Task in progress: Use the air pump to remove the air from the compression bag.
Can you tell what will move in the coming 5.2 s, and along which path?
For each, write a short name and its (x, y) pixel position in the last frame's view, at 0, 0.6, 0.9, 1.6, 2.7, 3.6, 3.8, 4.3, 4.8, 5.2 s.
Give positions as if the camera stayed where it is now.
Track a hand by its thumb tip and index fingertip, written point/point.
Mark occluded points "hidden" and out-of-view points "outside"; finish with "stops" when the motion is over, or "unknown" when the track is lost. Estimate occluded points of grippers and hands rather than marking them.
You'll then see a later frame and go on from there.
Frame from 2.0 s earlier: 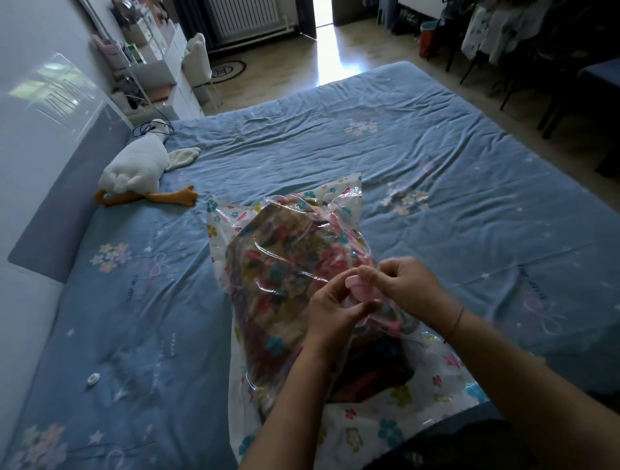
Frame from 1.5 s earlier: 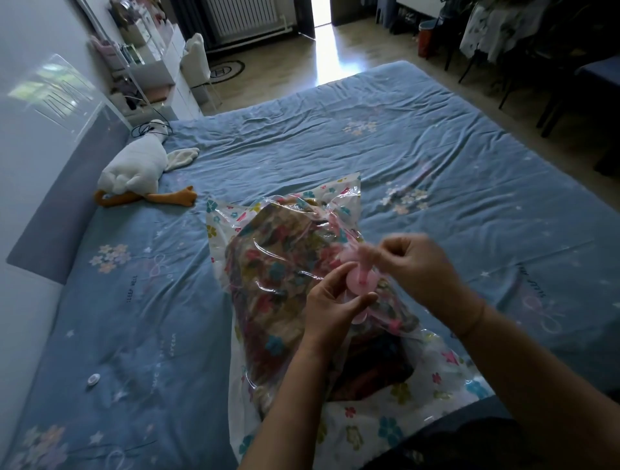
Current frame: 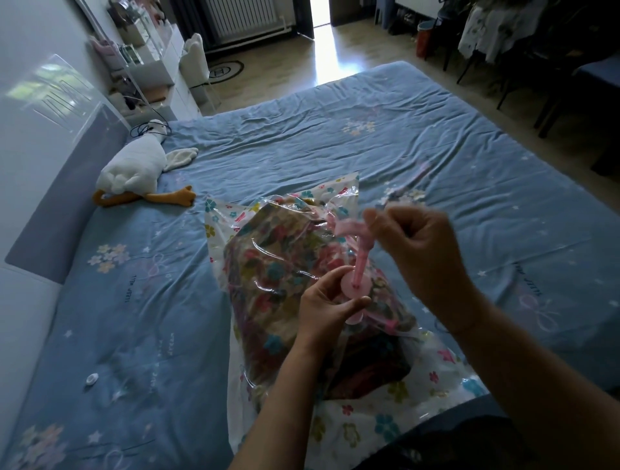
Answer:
pink hand air pump: (356, 280) (357, 294) (360, 285) (356, 284) (358, 283) (355, 286) (358, 281) stops
right hand: (364, 215)/(376, 248) (354, 270)/(370, 295) (364, 233)/(376, 268) (357, 232)/(387, 265) (358, 250)/(378, 276) (350, 264)/(374, 289) (363, 228)/(385, 264) (376, 204)/(391, 245) (364, 223)/(375, 254) (369, 213)/(392, 249)

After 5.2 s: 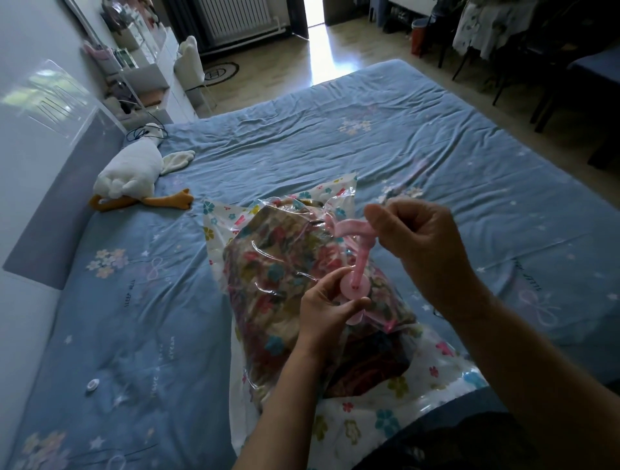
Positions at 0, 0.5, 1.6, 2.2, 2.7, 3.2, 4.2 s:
right hand: (364, 212)/(388, 248) (347, 243)/(369, 270) (360, 237)/(380, 266) (364, 241)/(380, 262) (359, 265)/(370, 286) (357, 282)/(377, 296) (356, 242)/(372, 264)

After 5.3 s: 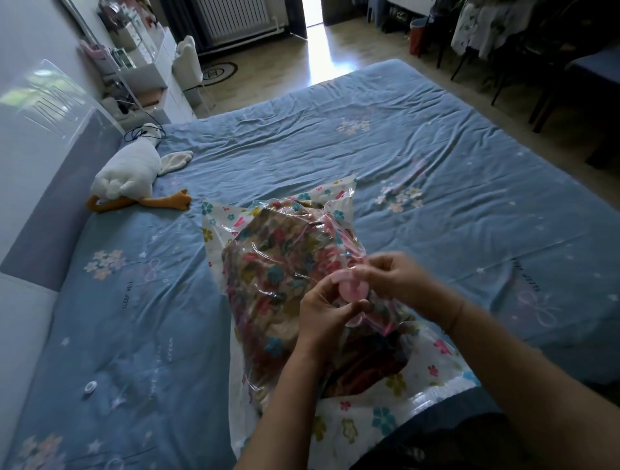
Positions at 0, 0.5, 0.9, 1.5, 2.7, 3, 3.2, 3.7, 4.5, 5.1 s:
right hand: (351, 271)/(361, 287) (349, 277)/(365, 292) (349, 275)/(365, 291) (351, 229)/(370, 255) (351, 272)/(372, 290) (359, 256)/(367, 278) (360, 245)/(373, 269) (376, 214)/(381, 243) (352, 245)/(374, 272) (361, 230)/(374, 257)

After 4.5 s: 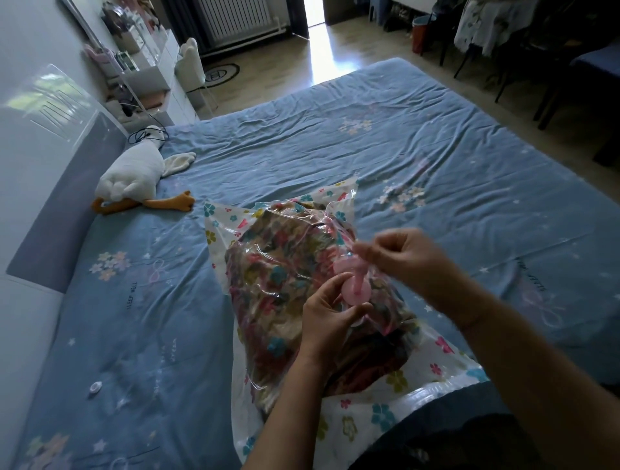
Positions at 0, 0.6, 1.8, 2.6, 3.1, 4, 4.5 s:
right hand: (351, 246)/(373, 273) (359, 231)/(372, 258) (359, 222)/(380, 251) (346, 237)/(364, 264) (351, 210)/(370, 238) (354, 218)/(367, 249) (344, 243)/(363, 268)

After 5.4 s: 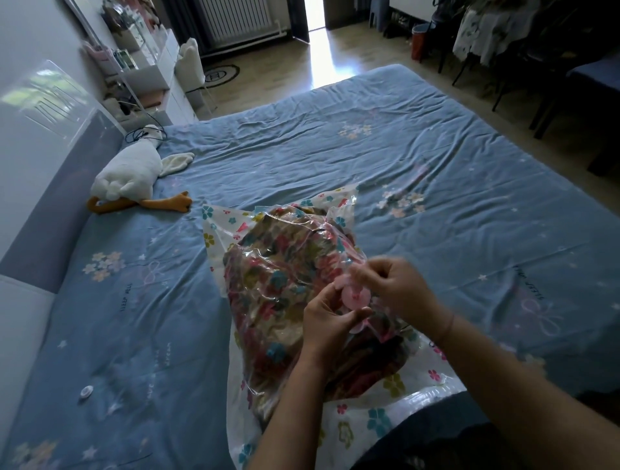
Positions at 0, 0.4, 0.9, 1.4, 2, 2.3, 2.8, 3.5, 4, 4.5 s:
pink hand air pump: (355, 294) (356, 291) (353, 297) (354, 298) (359, 292) (357, 293) (357, 294) (360, 305) (358, 303) (360, 340)
left hand: (375, 310)/(355, 280) (372, 311)/(355, 280) (371, 312)/(358, 281) (370, 313)/(356, 281) (372, 313)/(356, 280) (374, 311)/(355, 279) (372, 313)/(355, 280) (376, 316)/(364, 286) (373, 317)/(361, 284) (349, 309)/(382, 338)
right hand: (347, 268)/(361, 289) (347, 249)/(363, 273) (347, 280)/(371, 297) (348, 278)/(371, 297) (364, 218)/(389, 253) (348, 266)/(377, 290) (354, 242)/(387, 269) (356, 281)/(381, 306) (352, 282)/(376, 303) (360, 333)/(352, 346)

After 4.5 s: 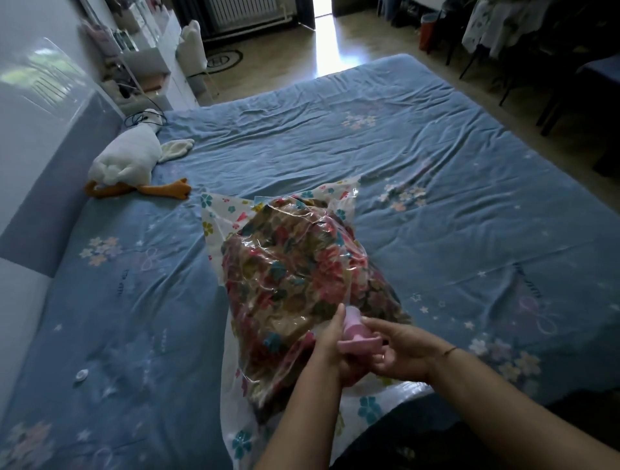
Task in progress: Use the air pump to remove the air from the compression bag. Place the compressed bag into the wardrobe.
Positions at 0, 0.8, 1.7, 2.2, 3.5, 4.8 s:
pink hand air pump: (356, 332) (385, 350) (243, 361) (59, 428) stops
small white valve cap: (81, 375) (81, 375) (81, 375) (81, 375) (90, 381) (354, 316)
left hand: (347, 301)/(379, 331) (371, 319)/(393, 344) (235, 345)/(242, 350) (43, 416)/(50, 421) (48, 396)/(49, 400) (352, 309)/(351, 313)
right hand: (357, 326)/(348, 338) (394, 349)/(387, 372) (267, 390)/(266, 397) (104, 396)/(115, 390) (91, 385)/(92, 378) (350, 319)/(357, 314)

